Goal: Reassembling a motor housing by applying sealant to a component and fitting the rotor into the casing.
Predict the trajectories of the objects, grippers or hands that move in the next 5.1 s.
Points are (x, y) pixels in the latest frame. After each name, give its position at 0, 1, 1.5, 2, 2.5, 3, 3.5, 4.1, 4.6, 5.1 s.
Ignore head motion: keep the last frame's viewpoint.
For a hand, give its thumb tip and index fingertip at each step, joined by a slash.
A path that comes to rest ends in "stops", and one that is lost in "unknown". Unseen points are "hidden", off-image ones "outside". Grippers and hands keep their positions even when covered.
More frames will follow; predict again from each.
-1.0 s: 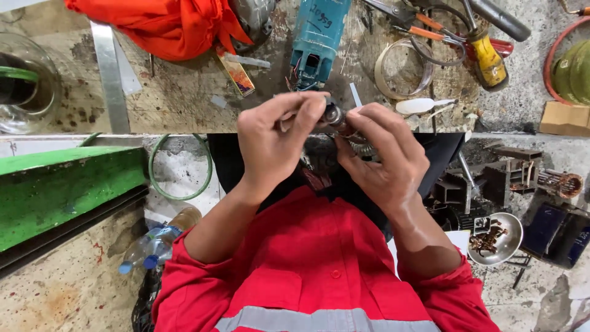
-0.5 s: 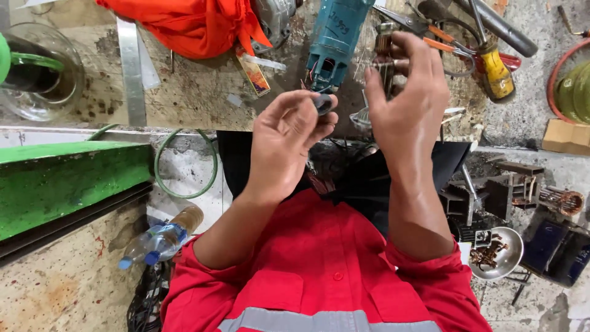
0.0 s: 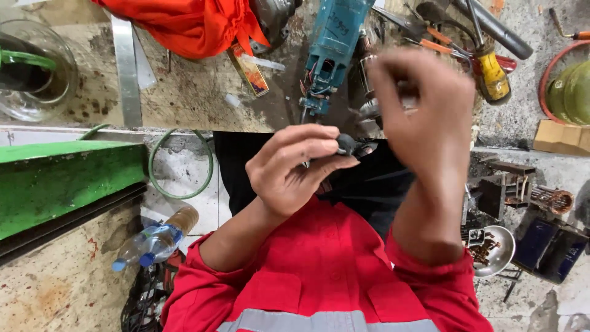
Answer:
black rubber bearing cap: (345, 145) (372, 157) (376, 159) (375, 156) (371, 155) (380, 170) (381, 175) (381, 168) (379, 173) (371, 166)
small white glue bottle: (435, 112) (435, 112) (435, 112) (435, 112) (430, 113) (461, 176) (431, 198) (427, 194) (431, 185) (422, 178)
left hand: (354, 159)/(332, 147) (364, 166)/(359, 148) (367, 168)/(364, 149) (368, 166)/(367, 145) (362, 165)/(365, 144) (375, 183)/(368, 158) (374, 187)/(370, 164) (374, 178)/(373, 161) (371, 181)/(373, 159) (369, 173)/(373, 149)
right hand: (374, 72)/(366, 66) (374, 169)/(390, 151) (379, 167)/(392, 153) (440, 158)/(448, 148) (406, 113)/(438, 91) (427, 165)/(429, 157) (384, 180)/(396, 170) (385, 172)/(393, 164) (385, 176)/(390, 166) (383, 170)/(385, 161)

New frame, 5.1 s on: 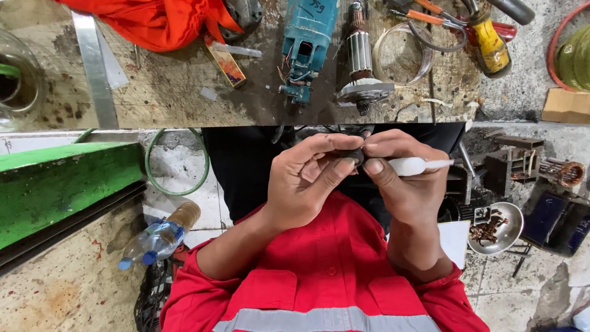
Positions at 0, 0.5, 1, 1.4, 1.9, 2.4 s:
black rubber bearing cap: (356, 157) (363, 153) (358, 151) (363, 162) (363, 157) (424, 116)
small white glue bottle: (411, 166) (410, 179) (401, 186) (412, 179) (405, 177) (451, 146)
left hand: (352, 165)/(355, 140) (354, 163)/(352, 141) (353, 158)/(355, 132) (353, 161)/(363, 139) (348, 155)/(353, 143) (293, 172)/(297, 174)
right hand: (368, 160)/(371, 151) (363, 161)/(372, 151) (356, 161)/(367, 157) (365, 173)/(382, 148) (360, 165)/(374, 146) (416, 121)/(430, 107)

